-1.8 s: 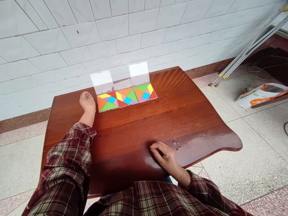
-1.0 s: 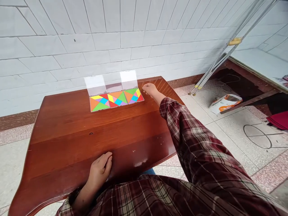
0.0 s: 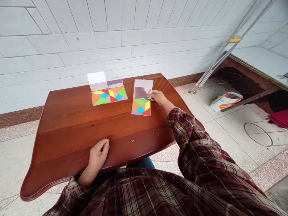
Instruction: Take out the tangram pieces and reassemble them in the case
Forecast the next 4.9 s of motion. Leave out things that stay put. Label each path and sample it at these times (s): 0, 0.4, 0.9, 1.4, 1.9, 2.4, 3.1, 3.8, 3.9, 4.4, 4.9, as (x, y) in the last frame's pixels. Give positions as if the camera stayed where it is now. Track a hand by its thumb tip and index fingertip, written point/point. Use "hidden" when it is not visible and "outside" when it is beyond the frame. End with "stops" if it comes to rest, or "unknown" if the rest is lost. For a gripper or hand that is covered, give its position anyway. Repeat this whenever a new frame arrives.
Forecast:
clear plastic tangram case: (142, 98) (119, 123) (117, 125) (115, 128) stops
blue square tangram piece: (141, 110) (123, 138) (122, 140) (122, 146) (122, 146) (122, 146) (139, 129) (139, 134) stops
small pink triangle tangram piece: (144, 106) (125, 131) (124, 134) (123, 137) (122, 141) (122, 141) (122, 141) hidden hidden hidden (138, 126)
yellow parallelogram tangram piece: (148, 105) (129, 128) (125, 126) (124, 135) stops
small purple triangle tangram piece: (136, 113) (118, 144) (118, 147) (120, 152) stops
red triangle tangram piece: (147, 112) (131, 139) (127, 144) (127, 147) (127, 150) (126, 155) stops
large orange triangle tangram piece: (135, 106) (115, 135) (113, 138) (114, 145) stops
large green triangle tangram piece: (142, 102) (121, 126) (118, 128) (118, 133) stops
left hand: (107, 144)/(109, 143) (110, 123)/(107, 117) (107, 124)/(106, 120) (106, 129)/(105, 127) (105, 130)/(105, 127) (106, 129)/(105, 126) stops
right hand: (147, 96)/(149, 95) (125, 115)/(126, 113) (124, 131)/(122, 131) (121, 143)/(122, 134) (123, 142)/(123, 131) (124, 137)/(122, 133) (139, 128)/(139, 126) (122, 143)/(123, 138) (122, 143)/(123, 138) (124, 141)/(124, 141) (140, 128)/(141, 122)

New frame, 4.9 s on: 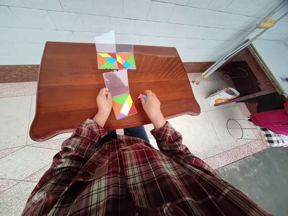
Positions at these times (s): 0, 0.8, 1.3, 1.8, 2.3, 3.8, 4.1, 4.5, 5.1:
yellow parallelogram tangram piece: (130, 101) (136, 97) (146, 92) stops
small purple triangle tangram piece: (121, 116) (121, 116) (121, 116) (136, 104) (148, 94) hidden (153, 97) stops
red triangle tangram piece: (133, 110) (133, 110) (133, 110) (133, 110) (133, 110) (147, 101) stops
right hand: (142, 98)/(144, 93) (140, 98)/(139, 98) (122, 117)/(122, 112) (124, 111)/(124, 112) (148, 97)/(146, 94) (148, 101)/(147, 100) (134, 105)/(132, 103) (120, 113)/(120, 104) (125, 107)/(127, 106)

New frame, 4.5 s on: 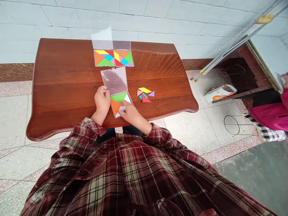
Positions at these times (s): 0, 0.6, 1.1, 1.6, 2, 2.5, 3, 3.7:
large orange triangle tangram piece: (115, 107) (115, 107) (117, 104) (156, 91) stops
large green triangle tangram piece: (119, 97) (119, 97) (119, 97) (119, 97) (119, 97) (118, 99) (116, 96) (131, 101)
right hand: (118, 111)/(119, 102) (123, 106)/(125, 104) (117, 104)/(121, 104) (160, 91)/(160, 90) (139, 96)/(137, 92) (123, 103)/(119, 96) (123, 95)/(119, 95) (135, 99)/(135, 99)

